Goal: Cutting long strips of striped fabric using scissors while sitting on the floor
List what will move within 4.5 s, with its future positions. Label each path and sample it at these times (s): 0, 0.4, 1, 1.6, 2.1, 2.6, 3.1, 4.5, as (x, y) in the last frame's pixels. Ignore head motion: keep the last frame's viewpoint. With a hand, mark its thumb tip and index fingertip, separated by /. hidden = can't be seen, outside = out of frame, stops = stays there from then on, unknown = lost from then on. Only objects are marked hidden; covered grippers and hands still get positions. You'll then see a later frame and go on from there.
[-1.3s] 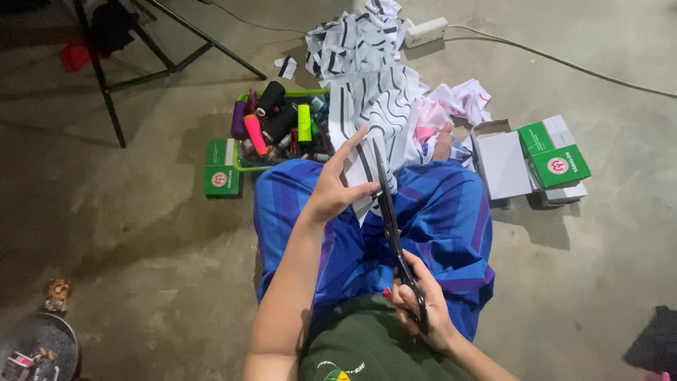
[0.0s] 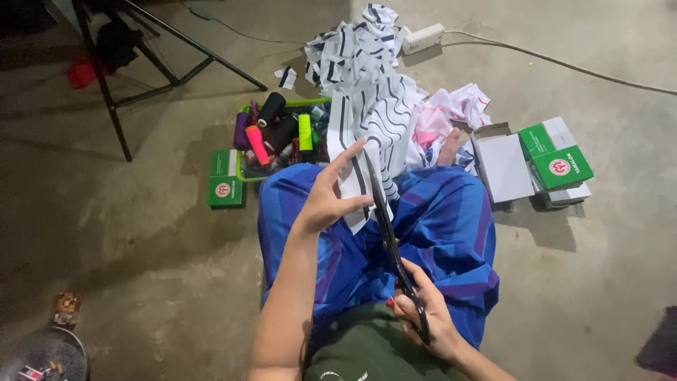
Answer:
left hand: (373, 199)/(364, 144) (363, 174)/(366, 144) (373, 193)/(363, 134) (374, 195)/(367, 140) (377, 194)/(369, 140) (374, 195)/(368, 142) (364, 175)/(364, 143) (364, 176)/(366, 147)

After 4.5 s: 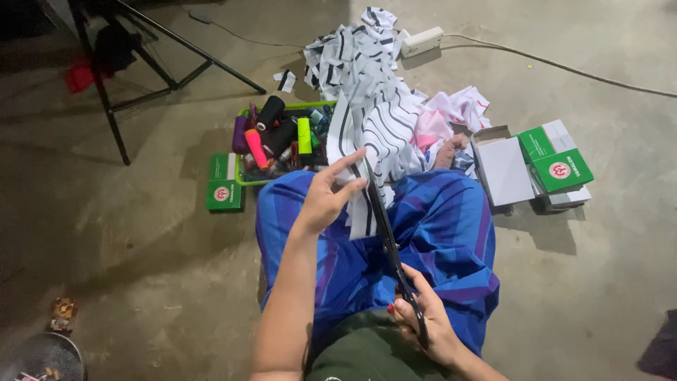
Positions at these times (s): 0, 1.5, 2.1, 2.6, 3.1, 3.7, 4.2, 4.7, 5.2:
large black scissors: (389, 249) (387, 251) (392, 249) (392, 248) (390, 249) (386, 254) (378, 259) (385, 250) (393, 245)
left hand: (364, 182)/(366, 152) (363, 183)/(364, 151) (373, 200)/(361, 146) (373, 202)/(361, 147) (374, 204)/(363, 149) (348, 175)/(356, 154) (336, 175)/(350, 163) (356, 185)/(344, 139) (369, 197)/(350, 145)

